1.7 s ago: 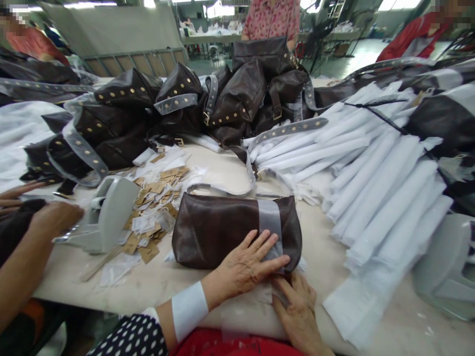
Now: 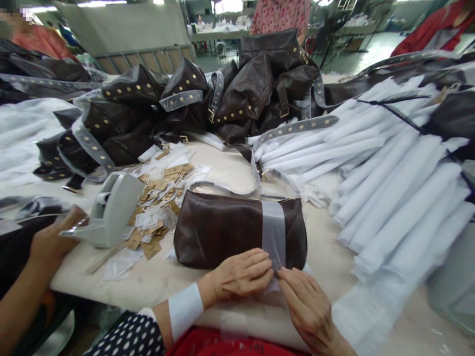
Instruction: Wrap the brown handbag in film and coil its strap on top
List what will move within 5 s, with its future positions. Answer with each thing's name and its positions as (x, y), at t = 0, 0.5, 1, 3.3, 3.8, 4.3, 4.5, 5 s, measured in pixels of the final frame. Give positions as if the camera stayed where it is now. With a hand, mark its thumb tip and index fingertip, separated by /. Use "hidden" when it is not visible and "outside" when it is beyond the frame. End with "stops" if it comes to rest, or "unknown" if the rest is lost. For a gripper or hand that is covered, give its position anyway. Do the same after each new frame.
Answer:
brown leather handbag: (240, 230) (240, 231) (240, 230) hidden hidden (228, 235) (235, 233) (235, 231)
translucent film strip: (274, 233) (274, 235) (274, 233) hidden hidden (273, 234) (274, 235) (276, 222)
left hand: (264, 282)/(272, 276) (267, 277)/(272, 273) (267, 264)/(269, 272) unknown
right hand: (296, 289)/(276, 282) (293, 282)/(276, 278) (282, 270)/(278, 268) outside outside outside (347, 338)/(355, 350) (278, 250)/(278, 256)

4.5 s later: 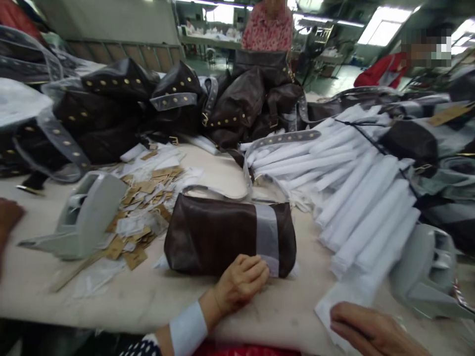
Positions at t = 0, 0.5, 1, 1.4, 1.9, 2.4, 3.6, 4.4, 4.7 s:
brown leather handbag: (230, 236) (228, 235) (228, 235) (229, 236) (229, 232) (239, 231) (236, 236) (233, 227) (234, 226)
translucent film strip: (267, 237) (266, 225) (265, 223) (266, 236) (265, 231) (267, 227) (271, 230) stops
translucent film strip: hidden hidden hidden hidden hidden hidden hidden (198, 199) (193, 212)
left hand: (263, 278)/(270, 272) (263, 279)/(268, 274) (262, 279)/(266, 277) (263, 280)/(267, 275) (262, 279)/(264, 277) (265, 279)/(261, 282) (191, 269)/(201, 259) (201, 263)/(206, 257) (198, 266)/(204, 256)
right hand: (335, 328)/(341, 338) (271, 252)/(271, 258) unknown

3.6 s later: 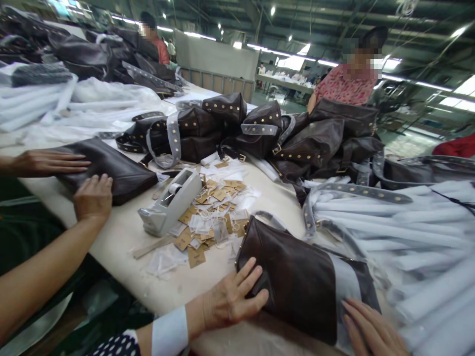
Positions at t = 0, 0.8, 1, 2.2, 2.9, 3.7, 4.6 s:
brown leather handbag: (304, 284) (302, 271) (306, 271) (312, 286) (313, 283) (318, 289) (317, 290)
translucent film strip: hidden (272, 226) (266, 238) (272, 262) (275, 265) stops
left hand: (253, 298)/(265, 292) (258, 295)/(266, 292) (258, 298)/(266, 290) (252, 290)/(263, 285) (260, 287)/(267, 287) (262, 296)/(269, 294) (249, 292)/(267, 281)
right hand: (344, 315)/(338, 294) (278, 236)/(278, 238) (275, 256)/(270, 253) (279, 319)/(261, 304) (291, 345)/(279, 319) (267, 353)/(251, 347) (288, 298)/(277, 297)

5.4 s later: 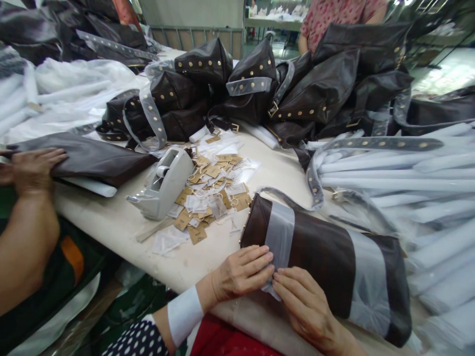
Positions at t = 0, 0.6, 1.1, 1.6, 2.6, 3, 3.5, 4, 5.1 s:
translucent film strip: (279, 239) (279, 234) (280, 227) (279, 231) (279, 235) stops
left hand: (264, 278)/(273, 272) (261, 279)/(269, 271) (276, 280)/(284, 265) (266, 281)/(283, 271) (264, 281)/(282, 273) (263, 280)/(282, 274) (266, 284)/(281, 276) (265, 280)/(282, 275) (270, 274)/(272, 271)
right hand: (286, 293)/(272, 288) (274, 281)/(271, 271) (275, 279)/(272, 271) (282, 295)/(274, 287) (279, 314)/(263, 302) (274, 308)/(265, 289) (269, 317)/(255, 308) (273, 330)/(259, 321) (284, 262)/(278, 268)

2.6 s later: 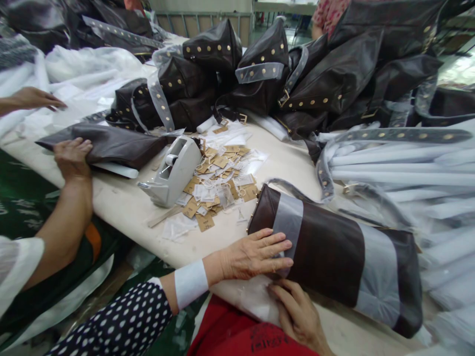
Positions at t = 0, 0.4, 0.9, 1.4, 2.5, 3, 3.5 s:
left hand: (271, 268)/(290, 262) (271, 268)/(290, 263) (274, 271)/(289, 264) (273, 268)/(290, 264) (279, 262)/(281, 259) (277, 276)/(288, 268) (276, 275)/(286, 265)
right hand: (286, 300)/(270, 288) (280, 295)/(272, 277) (276, 302)/(262, 293) (281, 314)/(267, 305) (293, 250)/(287, 256) (290, 246)/(287, 255) (289, 245)/(289, 259)

